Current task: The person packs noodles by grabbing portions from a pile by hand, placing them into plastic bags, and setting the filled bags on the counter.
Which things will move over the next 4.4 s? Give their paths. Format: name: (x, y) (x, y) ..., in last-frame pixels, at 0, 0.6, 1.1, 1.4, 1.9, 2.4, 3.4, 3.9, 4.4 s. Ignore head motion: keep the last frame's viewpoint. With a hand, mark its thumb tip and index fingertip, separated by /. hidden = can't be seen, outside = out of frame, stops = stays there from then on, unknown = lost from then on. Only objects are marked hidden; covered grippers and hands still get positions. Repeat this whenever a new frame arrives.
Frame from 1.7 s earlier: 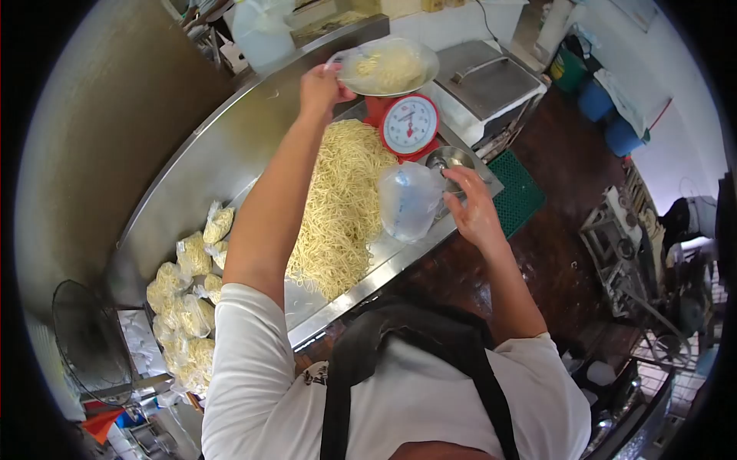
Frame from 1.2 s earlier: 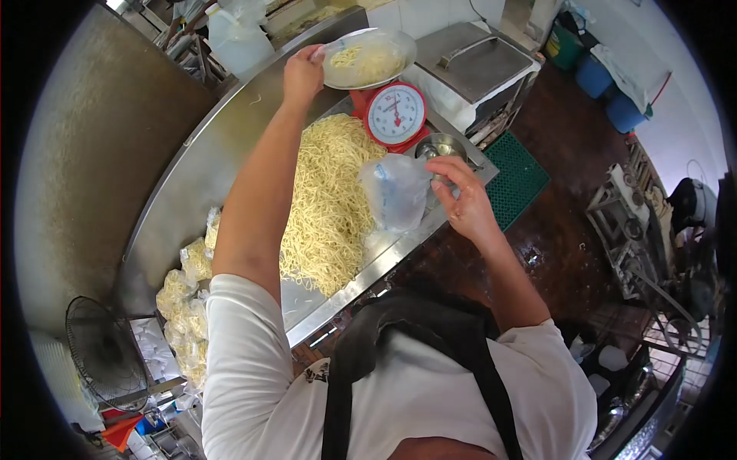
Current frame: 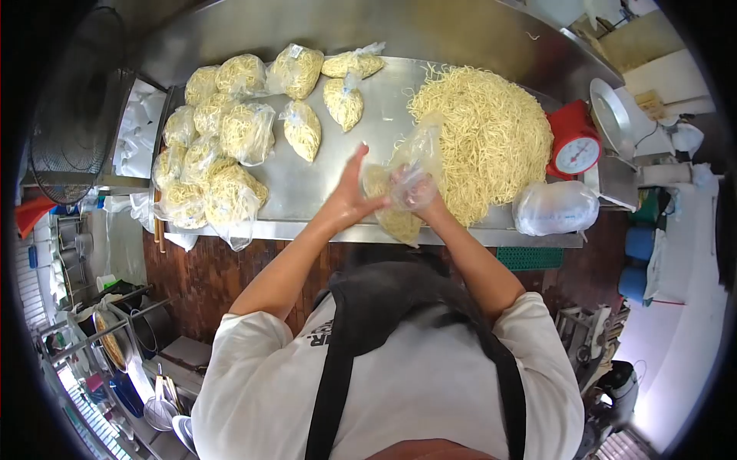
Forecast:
clear plastic noodle bag: (401, 195) (394, 151) (404, 183) (384, 176) (388, 203) (383, 178) (381, 52) (406, 68) (406, 68)
clear plastic noodle bag: hidden hidden hidden hidden hidden hidden hidden (519, 162) (449, 160)
left hand: (400, 194)/(395, 159) (387, 126)/(392, 122) (382, 183)/(387, 155) (376, 166)/(384, 179) (381, 194)/(384, 191) (378, 186)/(376, 174) (385, 100)/(376, 73) (458, 118)/(477, 148) (452, 140)/(450, 123)
right hand: (390, 192)/(395, 180) (383, 170)/(388, 153) (376, 180)/(391, 181) (372, 199)/(375, 182) (388, 179)/(388, 173) (386, 193)/(382, 184) (589, 205)/(600, 193) (533, 213)/(529, 201) (448, 151)/(443, 141)

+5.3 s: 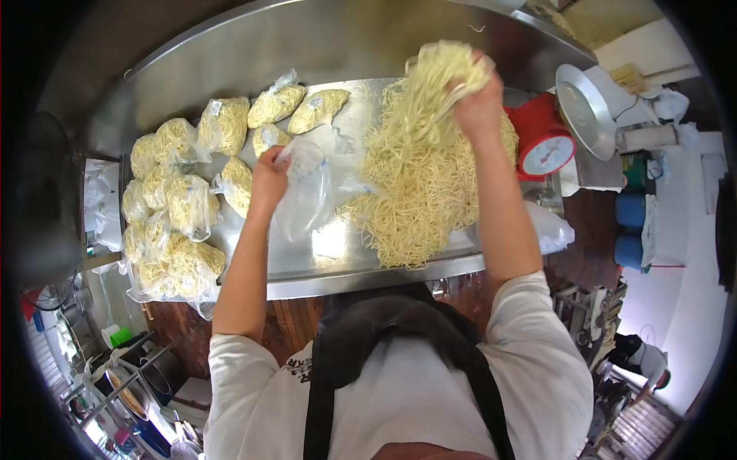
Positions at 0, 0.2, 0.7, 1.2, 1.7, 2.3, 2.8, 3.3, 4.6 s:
clear plastic noodle bag: (303, 186) (301, 128) (411, 110) (319, 164) (303, 162) (336, 172) (343, 193) (339, 223) (326, 209)
handful of yellow noodles: (443, 83) (518, 36) (419, 120) (318, 168) (303, 162) (333, 170) (342, 198) (341, 217) (324, 211)
left hand: (290, 157)/(287, 152) (282, 95)/(274, 98) (393, 172)/(397, 157) (314, 201)/(311, 193) (325, 198)/(321, 195) (361, 198)/(355, 178) (345, 186)/(350, 170) (331, 210)/(333, 196) (290, 213)/(300, 212)

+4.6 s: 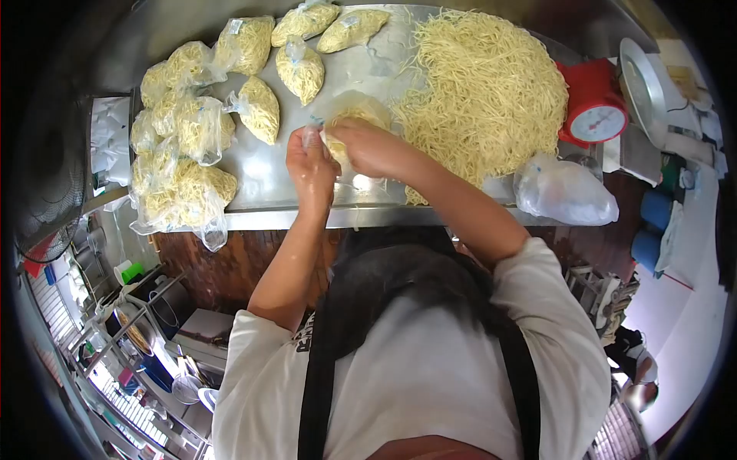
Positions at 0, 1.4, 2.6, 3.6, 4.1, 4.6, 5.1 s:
clear plastic noodle bag: (355, 129) (354, 135) (347, 146) (679, 148) (674, 142) (695, 230) (409, 217)
handful of yellow noodles: (351, 132) (352, 134) (345, 146) hidden hidden hidden hidden
left hand: (312, 130)/(323, 130) (319, 117)/(336, 115) (290, 116)/(310, 120) (692, 99)/(680, 91) (693, 112)/(687, 91) unknown
right hand: (345, 156)/(329, 131) (358, 215)/(367, 202) (400, 132)/(399, 121) (622, 267)/(628, 262) (623, 261)/(628, 255) (689, 269)/(699, 258) (399, 194)/(396, 185)

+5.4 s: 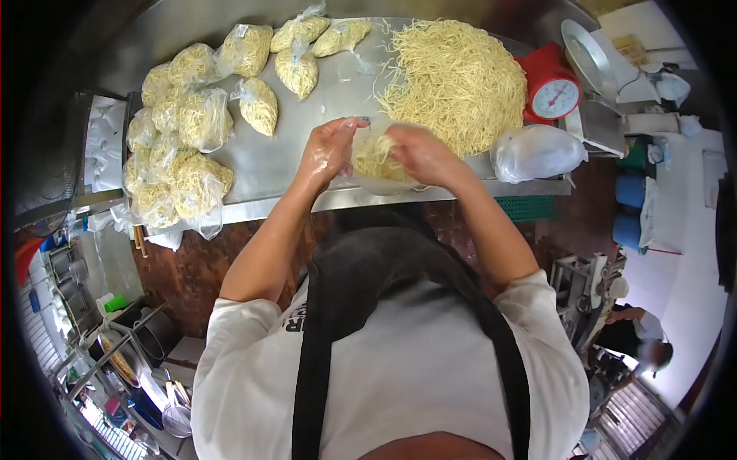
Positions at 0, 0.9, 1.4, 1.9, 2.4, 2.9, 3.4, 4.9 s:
clear plastic noodle bag: (382, 159) (374, 162) (383, 156) (380, 144) (643, 64) (618, 76) (620, 83) (355, 137)
left hand: (356, 123)/(368, 128) (363, 150)/(361, 149) (361, 147)/(352, 150) (358, 121)/(365, 113) (616, 2)/(612, 7) (610, 40)/(601, 35) (623, 51)/(618, 47) (331, 111)/(337, 112)
right hand: (393, 153)/(389, 143) (463, 85)/(471, 61) (462, 47)/(452, 52) (407, 146)/(412, 131) (677, 96)/(687, 91) (557, 174)/(559, 160) (557, 180)/(560, 166) (364, 165)/(360, 110)

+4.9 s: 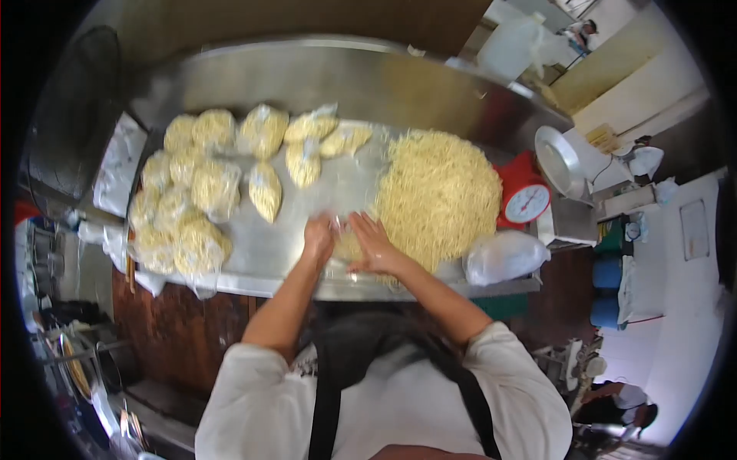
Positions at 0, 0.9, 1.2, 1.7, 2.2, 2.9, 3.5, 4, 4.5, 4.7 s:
clear plastic noodle bag: (346, 239) (357, 224) (366, 263) (342, 242) (351, 265) (359, 269) (347, 105) (373, 128) stops
clear plastic noodle bag: hidden hidden hidden hidden hidden hidden hidden (483, 217) (356, 238) (351, 256)
left hand: (329, 214)/(334, 216) (343, 217)/(338, 232) (342, 241)/(361, 245) (345, 254)/(348, 263) (348, 256)/(352, 252) (355, 260)/(359, 257) (376, 191)/(372, 155) (391, 212)/(408, 231) (334, 217)/(336, 219) (325, 236)/(325, 235)
right hand: (350, 264)/(353, 216) (351, 242)/(343, 222) (359, 279)/(350, 257) (366, 266)/(365, 263) (351, 257)/(349, 250) (369, 260)/(367, 254) (537, 259)/(543, 250) (495, 266)/(486, 260) (420, 185)/(413, 162) (414, 164)/(404, 146)

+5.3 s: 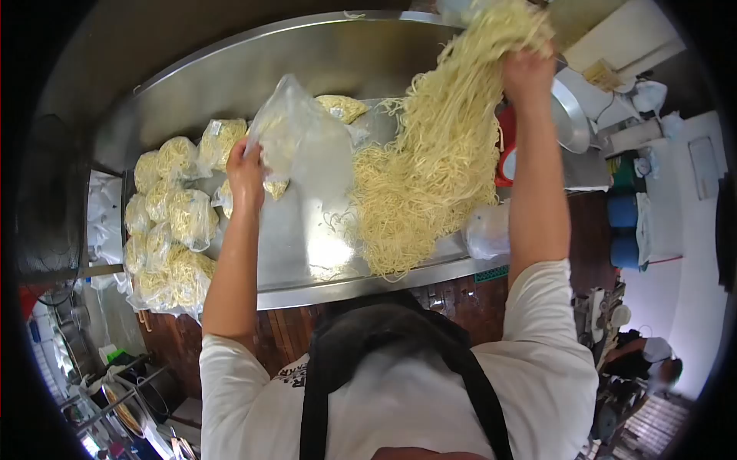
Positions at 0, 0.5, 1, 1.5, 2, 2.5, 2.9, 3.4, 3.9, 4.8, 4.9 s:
clear plastic noodle bag: (299, 136) (305, 117) (284, 177) (318, 112) (312, 182) (306, 203) (302, 218) (313, 230) (294, 241) (287, 238) (286, 237)
handful of yellow noodles: (484, 63) (411, 161) (366, 161) (481, 78) (320, 181) (308, 202) (300, 217) (319, 220) (307, 232) (282, 234) (283, 233)
left hand: (257, 145)/(258, 140) (264, 124)/(265, 124) (242, 180)/(244, 182) (275, 107)/(271, 108) (341, 230)/(343, 221) (341, 237)/(340, 232) (327, 212)/(326, 195) (298, 244)/(295, 225) (283, 252)/(280, 229) (339, 257)/(341, 250) (321, 246)/(320, 239)
right hand: (508, 44)/(507, 29) (440, 167)/(435, 143) (369, 174)/(366, 154) (562, 2)/outside (330, 194)/(320, 175) (301, 193)/(294, 187) (355, 209)/(340, 187) (362, 162)/(361, 157) (441, 123)/(439, 115) (285, 225)/(281, 211) (297, 227)/(286, 214)

